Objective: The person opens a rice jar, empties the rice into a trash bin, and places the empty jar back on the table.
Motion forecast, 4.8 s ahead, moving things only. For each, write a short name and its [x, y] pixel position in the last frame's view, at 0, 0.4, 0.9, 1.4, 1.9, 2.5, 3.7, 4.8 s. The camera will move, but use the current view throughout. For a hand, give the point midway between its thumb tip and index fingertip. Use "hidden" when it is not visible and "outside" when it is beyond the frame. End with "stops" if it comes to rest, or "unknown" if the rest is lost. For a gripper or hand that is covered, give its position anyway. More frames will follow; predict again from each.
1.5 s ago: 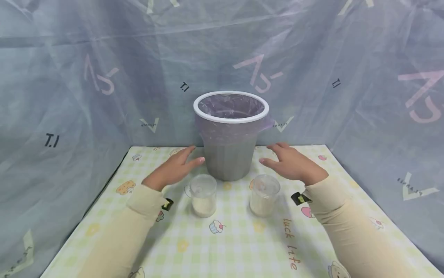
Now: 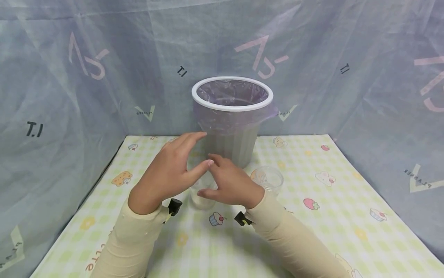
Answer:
clear plastic rice jar: [203, 195] [203, 195] [202, 194] [212, 176] [224, 166] [223, 160] stops
clear plastic screw lid: [203, 181] [203, 181] [202, 181] [213, 161] [228, 150] [233, 147] [235, 148] [237, 148]
left hand: [209, 148] [209, 148] [209, 149] [212, 147] [208, 145] [227, 157] [223, 162] [218, 160]
right hand: [200, 178] [198, 179] [195, 180] [207, 161] [221, 147] [226, 142] [231, 139] [232, 143]

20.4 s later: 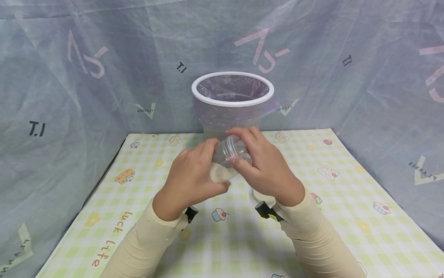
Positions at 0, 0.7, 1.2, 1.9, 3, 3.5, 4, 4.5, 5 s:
clear plastic rice jar: [223, 161] [222, 161] [222, 161] [223, 161] [218, 156] [215, 152] [209, 147] [205, 143] [203, 140]
left hand: [222, 165] [222, 166] [221, 166] [222, 165] [217, 160] [213, 156] [207, 150] [204, 146] [202, 144]
right hand: [230, 146] [231, 148] [228, 140] [229, 142] [232, 140] [234, 138] [232, 138] [229, 141] [226, 144]

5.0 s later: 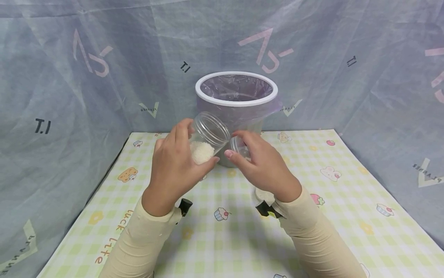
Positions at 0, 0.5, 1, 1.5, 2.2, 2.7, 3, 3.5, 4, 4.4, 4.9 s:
clear plastic screw lid: [241, 148] [237, 151] [231, 157] [229, 161] [224, 165] [221, 170] [220, 176] [220, 183] [220, 189] [220, 191] [219, 194]
left hand: [206, 143] [205, 140] stops
right hand: [230, 144] [226, 147] [220, 155] [216, 160] [214, 164] [213, 168] [212, 173] [218, 186] [217, 190] [217, 193] [217, 196]

